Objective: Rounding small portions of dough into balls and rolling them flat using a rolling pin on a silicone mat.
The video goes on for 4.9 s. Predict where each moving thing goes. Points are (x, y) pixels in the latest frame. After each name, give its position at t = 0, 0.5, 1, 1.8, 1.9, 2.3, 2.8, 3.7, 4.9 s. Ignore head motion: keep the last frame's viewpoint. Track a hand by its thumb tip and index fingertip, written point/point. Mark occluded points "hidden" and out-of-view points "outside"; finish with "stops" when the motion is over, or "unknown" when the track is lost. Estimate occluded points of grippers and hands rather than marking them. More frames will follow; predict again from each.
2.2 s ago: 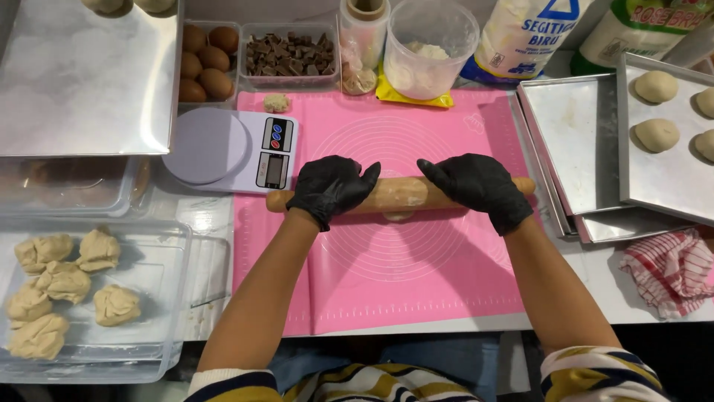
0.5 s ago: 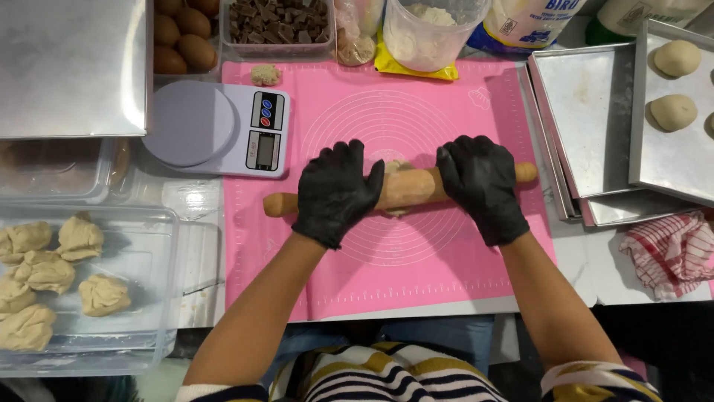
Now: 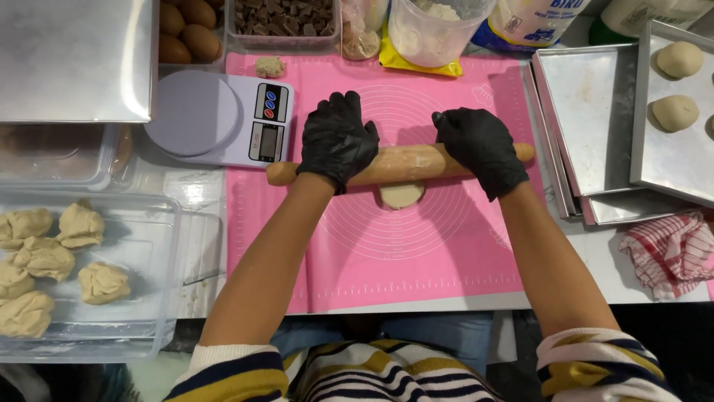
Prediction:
wooden rolling pin: (400, 164) (408, 204) (404, 164) (404, 161) (402, 154) (406, 173) (410, 191) (410, 191) (406, 170)
left hand: (377, 133)/(354, 111) (390, 196)/(378, 151) (369, 134)/(357, 114) (385, 129)/(364, 99) (383, 111)/(361, 87) (385, 149)/(360, 141) (394, 186)/(371, 174) (400, 182)/(370, 179) (388, 142)/(365, 113)
right hand: (438, 117)/(445, 131) (441, 202)/(441, 176) (419, 122)/(442, 127) (421, 120)/(438, 117) (418, 108)/(439, 114) (431, 140)/(434, 114) (439, 175)/(445, 166) (437, 173)/(438, 149) (429, 131)/(437, 94)

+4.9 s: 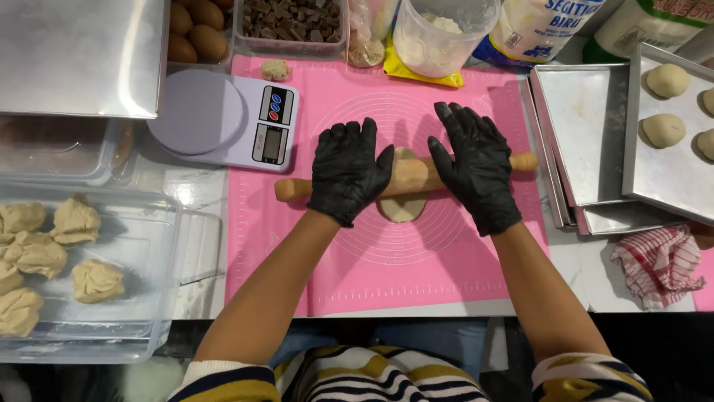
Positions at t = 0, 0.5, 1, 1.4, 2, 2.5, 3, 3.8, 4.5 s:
wooden rolling pin: (407, 176) (417, 229) (418, 258) (420, 260) (419, 253) (403, 188) (395, 175) stops
flattened piece of dough: (402, 198) (402, 198) (398, 192) (407, 197) (409, 180) stops
left hand: (391, 148)/(368, 119) (412, 248)/(405, 192) (414, 171)/(402, 138) (426, 175)/(417, 161) (392, 269)/(380, 217) (360, 221)/(366, 172) (390, 165)/(363, 151) (388, 147)/(362, 135) (384, 145)/(359, 133)
right hand: (432, 139)/(440, 103) (446, 242)/(464, 204) (463, 271)/(467, 266) (467, 267)/(468, 264) (446, 269)/(472, 231) (441, 208)/(443, 157) (431, 129)/(446, 148) (424, 128)/(440, 131) (426, 123)/(441, 143)

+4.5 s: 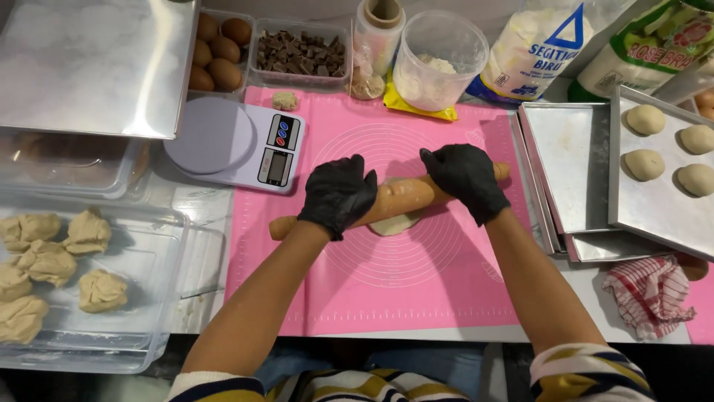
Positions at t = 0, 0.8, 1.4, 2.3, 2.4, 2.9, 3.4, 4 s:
wooden rolling pin: (393, 199) (401, 205) (413, 212) (413, 212) (416, 218) (417, 224) (402, 191) (411, 206)
left hand: (382, 169)/(358, 158) (386, 185)/(359, 172) (390, 199)/(374, 191) (392, 194)/(373, 165) (397, 207)/(379, 171) (401, 216)/(394, 179) (371, 157)/(363, 138) (380, 190)/(379, 159)
right hand: (421, 151)/(436, 170) (433, 162)/(448, 175) (445, 174)/(456, 183) (449, 176)/(443, 159) (454, 188)/(447, 167) (456, 200)/(455, 198) (427, 141)/(443, 149) (447, 166)/(455, 185)

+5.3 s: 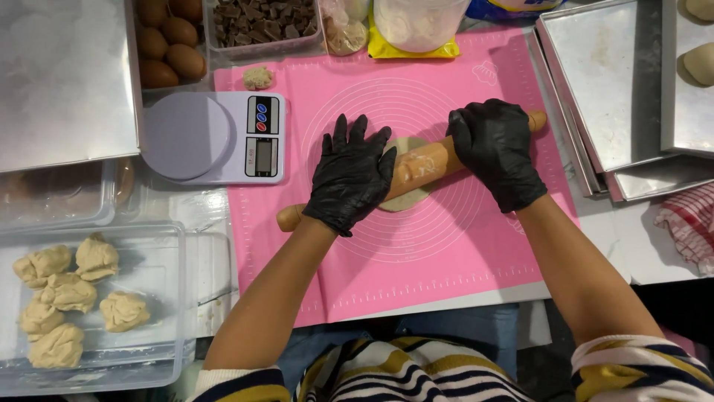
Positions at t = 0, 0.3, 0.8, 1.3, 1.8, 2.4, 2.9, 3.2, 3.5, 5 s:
wooden rolling pin: (415, 169) (421, 181) (411, 159) (424, 182) (435, 213) (440, 233) (439, 235) (439, 234) (433, 225) (404, 203)
flattened piece of dough: (403, 174) (403, 174) (403, 174) (403, 174) (403, 174) (402, 173) (438, 151) (410, 174) stops
left hand: (392, 154)/(387, 131) (406, 173)/(399, 137) (390, 136)/(372, 113) (412, 175)/(406, 136) (432, 250)/(434, 194) (414, 154)/(396, 123) (413, 131)/(406, 108) (388, 236)/(377, 199) (388, 268)/(393, 215) (390, 208)/(398, 171)
right hand: (457, 115)/(469, 132) (477, 140)/(467, 145) (449, 107)/(460, 112) (474, 148)/(456, 138) (491, 206)/(483, 177) (500, 232)/(500, 221) (499, 232)/(500, 219) (480, 239)/(490, 211) (464, 237)/(468, 187) (443, 194)/(438, 170)

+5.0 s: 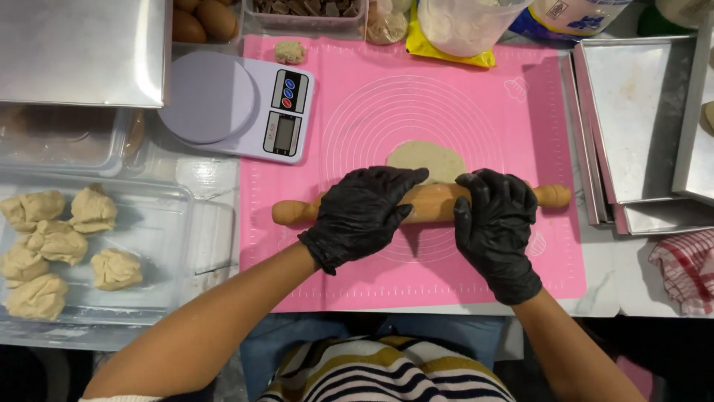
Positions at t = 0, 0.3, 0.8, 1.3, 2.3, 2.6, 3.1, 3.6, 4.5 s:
wooden rolling pin: (422, 204) (415, 179) (423, 207) (416, 172) (421, 182) (434, 207) (423, 178) (432, 199) (441, 220)
left hand: (409, 207)/(421, 171) (401, 151)/(405, 120) (408, 198)/(421, 156) (395, 138)/(391, 86) (402, 157)/(399, 111) (421, 197)/(427, 145) (399, 143)/(397, 93) (422, 176)/(417, 129) (441, 220)/(433, 169)
right hand: (460, 201)/(459, 177) (448, 145)/(459, 148) (459, 197)/(465, 155) (435, 130)/(440, 95) (443, 144)/(448, 110) (466, 186)/(478, 145) (440, 137)/(451, 104) (463, 179)/(477, 137) (477, 206)/(492, 172)

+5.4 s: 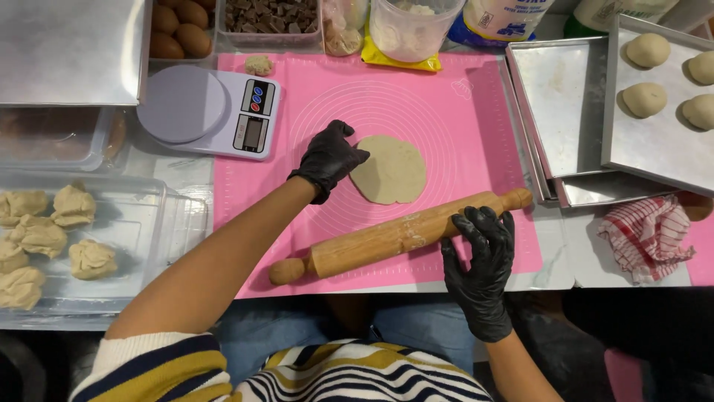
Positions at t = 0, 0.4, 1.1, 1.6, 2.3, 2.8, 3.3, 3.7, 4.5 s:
wooden rolling pin: (405, 233) (405, 233) (407, 233) (399, 231) (363, 190) (364, 183) (374, 211) (365, 183) (367, 189)
flattened piece of dough: (388, 170) (392, 171) (371, 185) stops
left hand: (368, 157)/(352, 136) (375, 160)/(373, 149) (402, 123)/(422, 89) (367, 277)/(353, 221) (345, 214)/(327, 164) (341, 210)/(319, 150) (366, 281)/(343, 208) (347, 207)/(322, 144) (358, 229)/(322, 158)
right hand: (444, 236)/(457, 216) (445, 236)/(456, 215) (452, 235)/(460, 216) (426, 239)/(434, 195) (392, 204)/(390, 155) (385, 145)/(399, 140) (413, 190)/(406, 158) (385, 140)/(385, 105) (389, 146)/(384, 115)

